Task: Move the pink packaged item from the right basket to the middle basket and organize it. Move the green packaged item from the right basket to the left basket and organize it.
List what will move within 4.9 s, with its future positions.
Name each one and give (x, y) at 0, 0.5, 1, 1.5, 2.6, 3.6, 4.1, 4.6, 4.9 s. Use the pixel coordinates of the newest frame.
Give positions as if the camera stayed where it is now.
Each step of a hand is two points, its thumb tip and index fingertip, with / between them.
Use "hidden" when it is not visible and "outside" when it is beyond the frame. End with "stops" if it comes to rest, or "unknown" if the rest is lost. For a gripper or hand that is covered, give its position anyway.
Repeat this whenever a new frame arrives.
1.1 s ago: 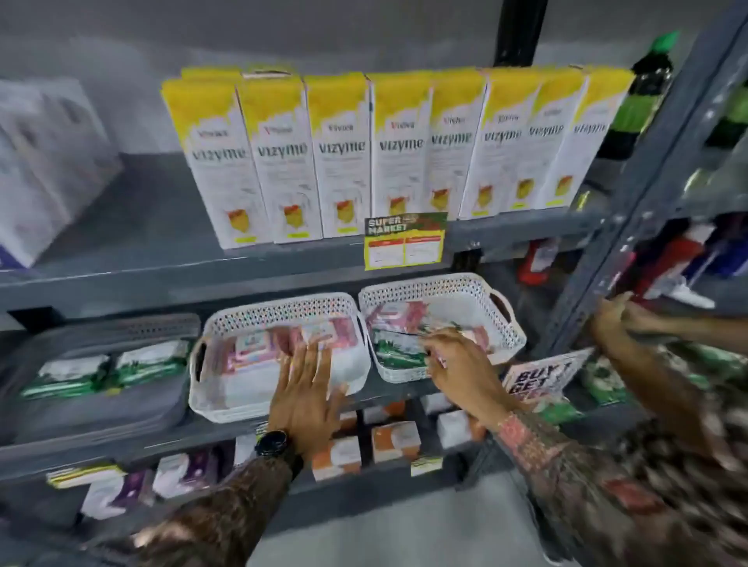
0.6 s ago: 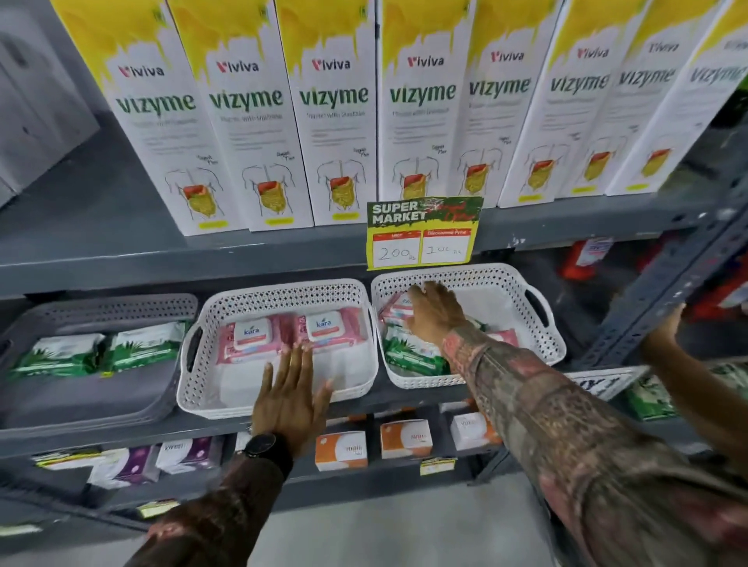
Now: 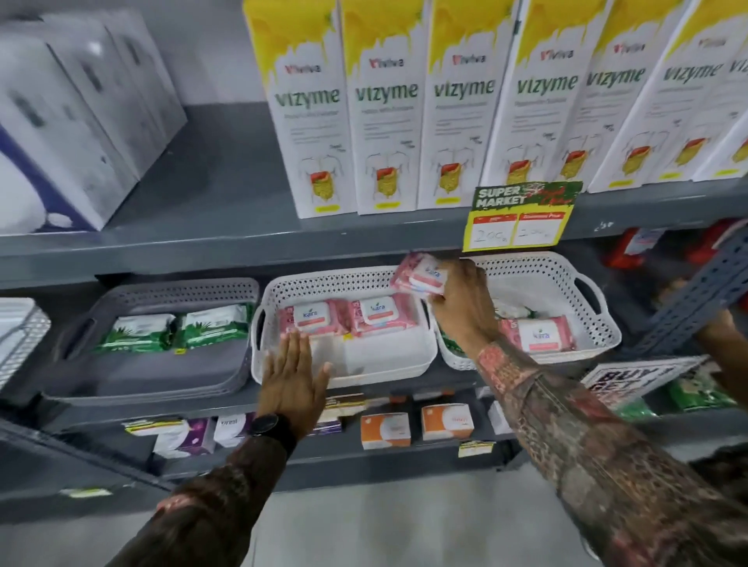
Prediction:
pink Kara wipes pack: (422, 275) (320, 353) stops
pink Kara wipes pack: (538, 334) (538, 334) (531, 337) (517, 330) (390, 341) stops
green and white wipes pack: (453, 340) (453, 340) (453, 340) (453, 340) (456, 330) (277, 289) (172, 351) (167, 355) (167, 355)
left hand: (325, 365)/(300, 334) (303, 369)/(268, 337) (368, 362)/(343, 326) (368, 362)/(343, 326) (324, 367)/(297, 333) (131, 386)/(111, 355) (115, 392)/(85, 362) (205, 351)/(186, 318) (334, 354)/(311, 319)
right hand: (435, 303)/(443, 271) (346, 363)/(330, 343) (490, 342)/(506, 300) (509, 347)/(516, 323) (450, 322)/(458, 294) (280, 320)/(268, 281) (161, 381)/(148, 343) (253, 330)/(252, 285) (437, 309)/(445, 274)

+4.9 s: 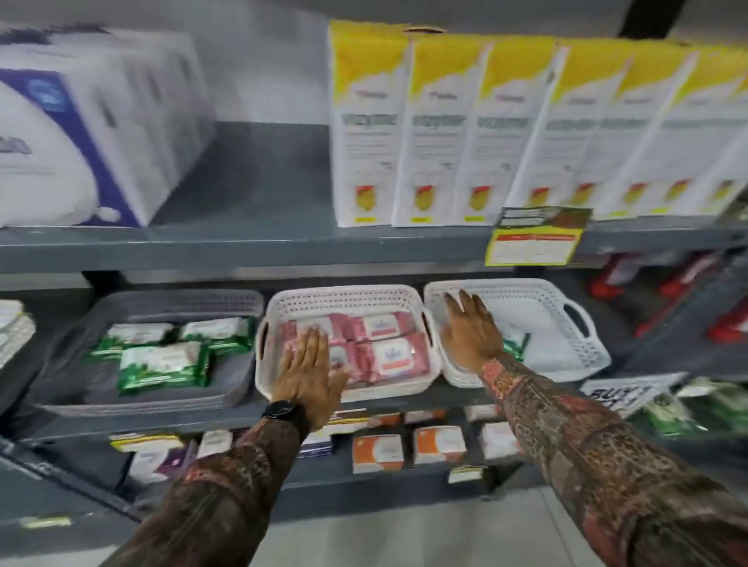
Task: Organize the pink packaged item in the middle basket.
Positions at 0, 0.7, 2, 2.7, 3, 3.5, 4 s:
green and white wipes pack: (164, 365) (164, 365) (154, 368) (130, 381) (131, 384) (108, 383) (108, 383)
green and white wipes pack: (510, 340) (472, 311) (203, 361) (191, 377) (191, 379) (199, 373) (199, 373)
left hand: (342, 366)/(318, 331) (350, 370)/(319, 337) (135, 382)/(159, 329) (140, 350)/(139, 327) (152, 356)/(147, 329) (219, 336)/(225, 318) (320, 381)/(331, 342)
right hand: (442, 326)/(448, 293) (485, 334)/(483, 302) (226, 378)/(210, 342) (171, 359)/(200, 324) (174, 363)/(204, 329) (265, 344)/(262, 304) (401, 374)/(378, 343)

